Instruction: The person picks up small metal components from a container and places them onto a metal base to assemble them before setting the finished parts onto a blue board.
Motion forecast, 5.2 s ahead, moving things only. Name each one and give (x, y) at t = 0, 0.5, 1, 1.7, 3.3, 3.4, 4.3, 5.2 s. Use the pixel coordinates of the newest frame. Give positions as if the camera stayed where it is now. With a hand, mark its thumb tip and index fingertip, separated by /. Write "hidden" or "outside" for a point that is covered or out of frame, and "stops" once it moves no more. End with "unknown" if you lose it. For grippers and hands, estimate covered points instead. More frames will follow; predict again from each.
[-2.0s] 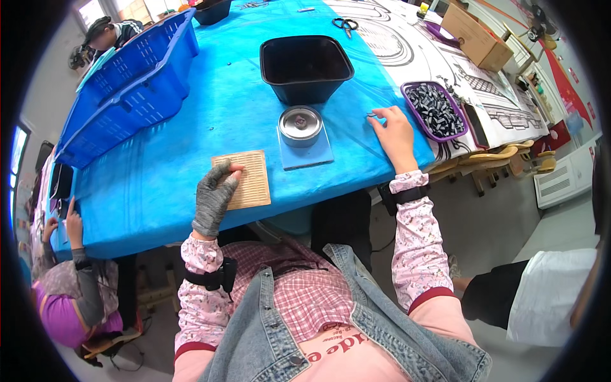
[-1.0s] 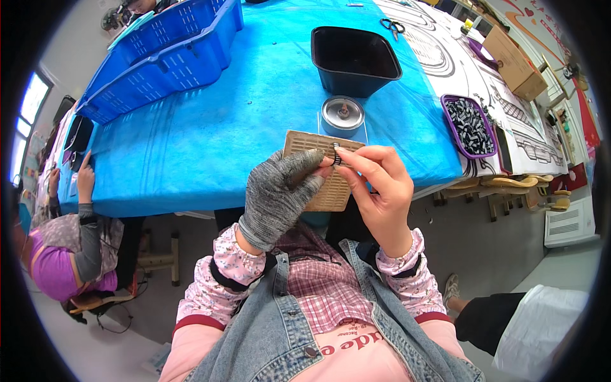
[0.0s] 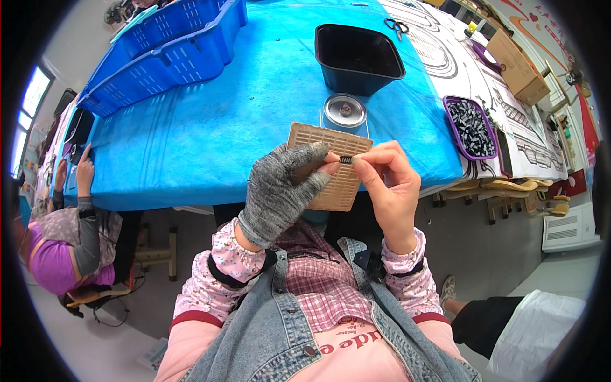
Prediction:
square grooved wooden board: (327, 167) (280, 155) (281, 155) (281, 155) (352, 150) (353, 150) (253, 142) (250, 149)
small black striped strip: (346, 159) (357, 109) (354, 110) (354, 109) (364, 150) (364, 150) (361, 147) (403, 141)
left hand: (331, 173)/(328, 151) (284, 149)/(281, 142) (284, 151)/(282, 143) (284, 150)/(282, 143) (359, 147)/(359, 140) (360, 148)/(359, 141) (250, 138)/(254, 133) (247, 143)/(250, 139)
right hand: (361, 161)/(365, 159) (365, 113)/(367, 110) (363, 113)/(366, 109) (363, 113)/(366, 108) (372, 154)/(376, 153) (372, 155)/(376, 153) (371, 154)/(372, 145) (414, 151)/(406, 142)

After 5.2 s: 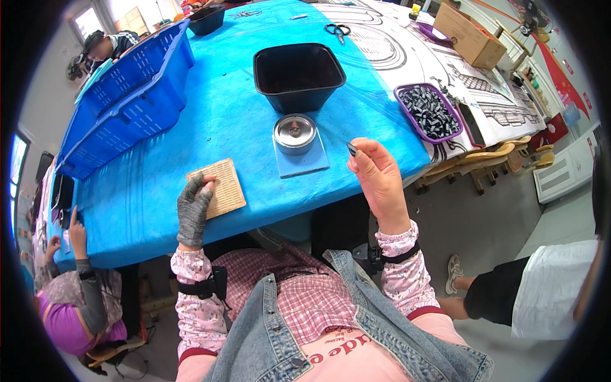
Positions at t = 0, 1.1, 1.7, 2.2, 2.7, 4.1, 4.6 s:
square grooved wooden board: (217, 189) hidden (220, 190) (290, 176) (307, 168) (206, 178) (208, 179)
small black striped strip: (351, 149) (302, 127) (303, 128) (326, 159) (323, 163) (329, 158) (449, 102)
right hand: (364, 156)/(355, 148) (315, 128)/(320, 115) (314, 129)/(323, 116) (333, 161)/(337, 155) (332, 163)/(333, 158) (339, 164)/(341, 159) (455, 107)/(457, 104)

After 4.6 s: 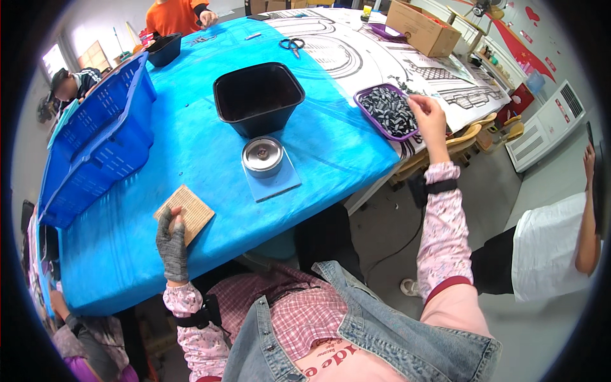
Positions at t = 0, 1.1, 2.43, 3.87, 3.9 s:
left hand: (182, 218)/(179, 208) (180, 220)/(180, 212) (182, 222)/(183, 213) (192, 212)/(192, 203) (193, 213)/(192, 203)
right hand: (413, 101)/(415, 98) (401, 99)/(401, 96) (318, 152)/(320, 154) (347, 122)/(340, 131) (347, 122)/(340, 130)

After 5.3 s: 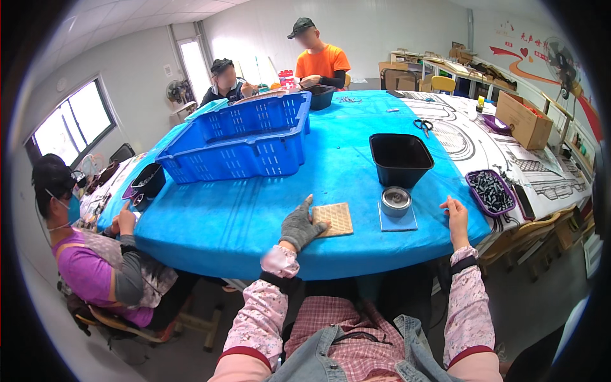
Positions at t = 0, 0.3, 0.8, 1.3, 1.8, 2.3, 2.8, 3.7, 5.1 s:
left hand: (328, 223)/(313, 198) (269, 208)/(271, 198) (276, 216)/(279, 210) (283, 211)/(289, 205) (303, 211)/(306, 224) (301, 213)/(304, 226) (304, 214)/(308, 225) (304, 212)/(310, 223) (278, 211)/(292, 215)

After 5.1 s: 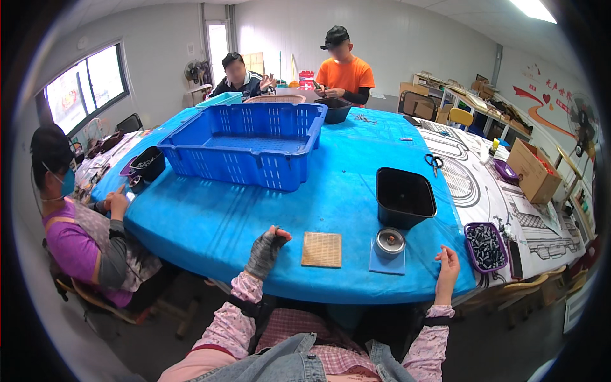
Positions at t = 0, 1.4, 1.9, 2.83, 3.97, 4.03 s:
left hand: (273, 228)/(286, 234) (266, 225)/(275, 228) (260, 221)/(268, 224) (255, 219)/(264, 223) (255, 217)/(264, 220) (253, 216)/(263, 216)

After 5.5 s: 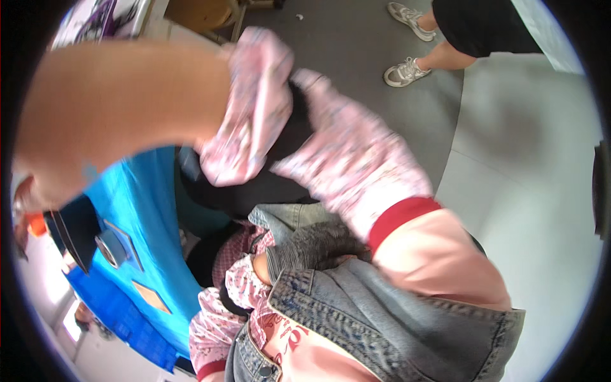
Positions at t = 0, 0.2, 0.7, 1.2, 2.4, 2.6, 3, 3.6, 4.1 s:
left hand: (348, 263)/(369, 245) (350, 272)/(381, 267) unknown

